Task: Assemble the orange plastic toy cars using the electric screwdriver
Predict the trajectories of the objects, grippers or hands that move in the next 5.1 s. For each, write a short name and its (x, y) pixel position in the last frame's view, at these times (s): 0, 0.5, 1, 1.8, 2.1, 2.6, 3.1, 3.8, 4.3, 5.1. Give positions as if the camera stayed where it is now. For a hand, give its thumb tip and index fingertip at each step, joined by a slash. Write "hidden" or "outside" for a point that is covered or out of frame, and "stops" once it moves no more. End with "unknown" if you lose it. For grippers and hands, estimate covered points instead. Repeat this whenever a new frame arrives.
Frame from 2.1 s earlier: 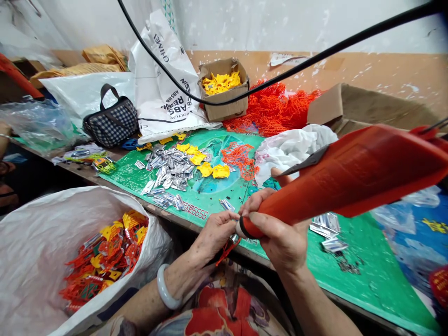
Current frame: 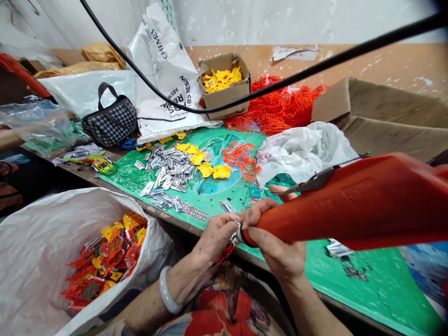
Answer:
red electric screwdriver: (346, 207) (345, 146) (292, 158) stops
orange toy car frame: (227, 252) (235, 238) (224, 229) (183, 229) (203, 217) (215, 199) (224, 202) (240, 194) (247, 199) (253, 198)
silver side trim piece: (229, 206) (229, 206) (229, 206) (201, 195) (223, 203) (225, 213) (227, 217) (240, 215) (248, 225) (248, 220)
left hand: (246, 224)/(246, 229) (225, 246)/(229, 255) (217, 243)/(225, 233) (172, 212)/(185, 220) (203, 216)/(204, 208) (215, 209)/(223, 207) (222, 205)/(230, 203) (233, 212)/(245, 204) (237, 223)/(250, 212) (229, 214)/(243, 194)
right hand: (247, 227)/(257, 213) (283, 184)/(291, 183) unknown

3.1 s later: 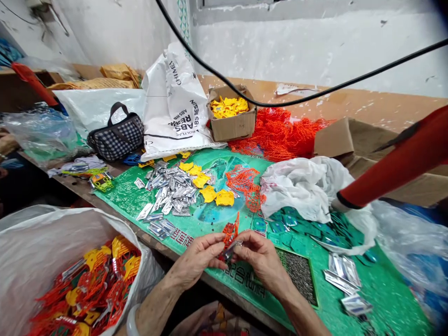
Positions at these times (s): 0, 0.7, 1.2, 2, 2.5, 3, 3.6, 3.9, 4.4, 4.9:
red electric screwdriver: (399, 166) (399, 166) (399, 166) (399, 166) (399, 166) (399, 166) (399, 166) (399, 166) (401, 183) (370, 225)
orange toy car frame: (230, 238) (249, 232) (257, 240) (263, 239) (265, 241) (262, 243) (246, 252) (243, 260) (241, 268) (243, 271)
silver side trim piece: (231, 253) (246, 252) (255, 267) (255, 259) (259, 261) (258, 262) (244, 263) (240, 256) (239, 259) (241, 265)
left hand: (229, 243)/(237, 238) (242, 254)/(255, 246) (245, 269)/(263, 260) (236, 256)/(254, 237) (242, 253)/(258, 242) (244, 255)/(260, 247) (241, 270)/(249, 280) (252, 262)/(256, 260) (254, 266)/(252, 263) (257, 269)/(254, 268)
right hand: (233, 246)/(233, 247) (251, 258)/(250, 248) (260, 269)/(261, 262) (263, 264)/(261, 252) (263, 264)/(265, 254) (262, 266)/(262, 258) (249, 267)/(242, 260) (271, 267)/(268, 242) (369, 185)/(392, 169) (298, 232)/(306, 221)

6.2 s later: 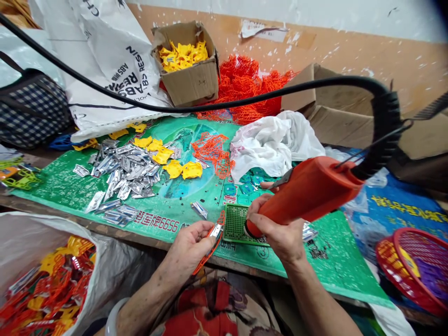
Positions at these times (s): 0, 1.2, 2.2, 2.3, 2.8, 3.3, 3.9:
red electric screwdriver: (305, 194) (304, 179) (314, 187) (317, 187) (323, 189) (315, 200) (312, 203)
left hand: (222, 237)/(223, 234) (226, 233)/(225, 233) (227, 235)/(224, 234) (226, 236)/(224, 233) (220, 229)/(217, 223) (219, 229)/(214, 228) (219, 230)/(217, 233)
right hand: (250, 212)/(258, 212) (238, 206)/(260, 163) (235, 214)/(248, 179) (236, 214)/(254, 172) (255, 212)/(265, 200) (251, 217)/(259, 213) (250, 218)/(258, 210)

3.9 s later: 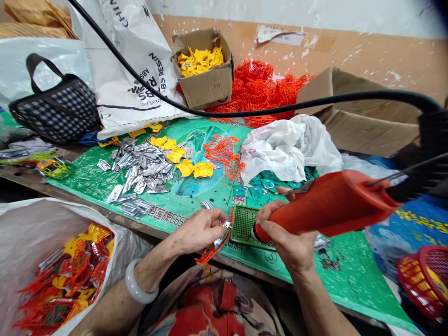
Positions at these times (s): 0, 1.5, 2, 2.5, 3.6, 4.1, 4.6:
red electric screwdriver: (328, 207) hidden hidden hidden (315, 178) hidden hidden
orange toy car frame: (216, 243) (214, 255) (213, 254) (212, 254) (208, 252) (196, 241) (196, 237)
silver side trim piece: (223, 233) (222, 243) (221, 242) (219, 241) hidden hidden hidden
yellow car hood piece: (206, 170) (206, 170) (206, 170) (206, 170) (206, 170) (206, 170) (196, 172)
right hand: (261, 219)/(269, 212) (236, 228)/(244, 215) (233, 240)/(257, 199) (239, 240)/(265, 197) (256, 195)/(267, 187) (202, 178)/(202, 174) (193, 176)/(197, 170)

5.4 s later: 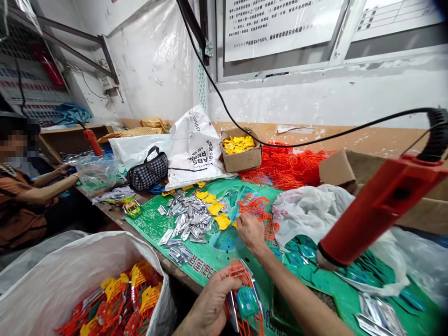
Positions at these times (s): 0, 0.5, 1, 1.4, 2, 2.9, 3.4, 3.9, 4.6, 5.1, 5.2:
orange toy car frame: (245, 301) (250, 309) (254, 322) (278, 306) (267, 308) (265, 312) outside outside outside outside outside
yellow car hood piece: (236, 224) (256, 272) (261, 283) (294, 309) outside (304, 331) (272, 311) (277, 323) (277, 325) (273, 324) (272, 325)
left hand: (247, 286)/(250, 275) (246, 269)/(250, 263) (270, 310)/(273, 285) (270, 323)/(290, 294) outside/(314, 325) outside/(313, 335) (271, 302)/(279, 324) (280, 312)/(283, 335) (284, 333)/outside (282, 330)/(284, 335) (281, 331)/(284, 335)
right hand: (235, 219)/(238, 217) (261, 252)/(257, 263) (253, 276)/(252, 262) (307, 330)/(297, 273) outside/(321, 301) outside/(301, 303) (276, 312)/(264, 286) (278, 325)/(267, 297) (274, 335)/(266, 304) (406, 253)/outside (392, 228)/(431, 207)

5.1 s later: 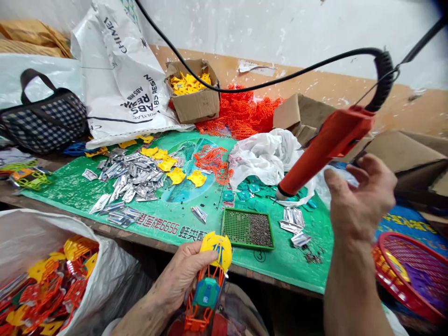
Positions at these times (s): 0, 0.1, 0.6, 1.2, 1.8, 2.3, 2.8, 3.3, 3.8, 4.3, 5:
red electric screwdriver: (326, 147) (326, 147) (294, 124) (290, 185) (288, 190) (295, 189) (304, 200) (300, 202) (312, 213) (304, 198) (303, 205)
orange toy car frame: (206, 293) (205, 294) (204, 290) (210, 294) (212, 290) (212, 293) (214, 294) (214, 294) (214, 298) (212, 298) (213, 292)
left hand: (221, 253)/(224, 255) (221, 254)/(225, 255) (217, 250)/(220, 250) (223, 258)/(226, 257) (223, 255)/(224, 256) (225, 257)/(227, 259) (227, 257)/(228, 256) (227, 257)/(228, 257) (227, 260)/(227, 263) (226, 260)/(228, 265) (224, 256)/(226, 264)
right hand: (320, 172)/(356, 154) (316, 154)/(346, 132) (251, 160)/(260, 142) (247, 207)/(255, 198) (244, 211)/(249, 207) (248, 209)/(255, 206) (244, 222)/(264, 182) (238, 228)/(253, 195) (236, 233)/(253, 201) (253, 215)/(261, 202) (245, 222)/(255, 210)

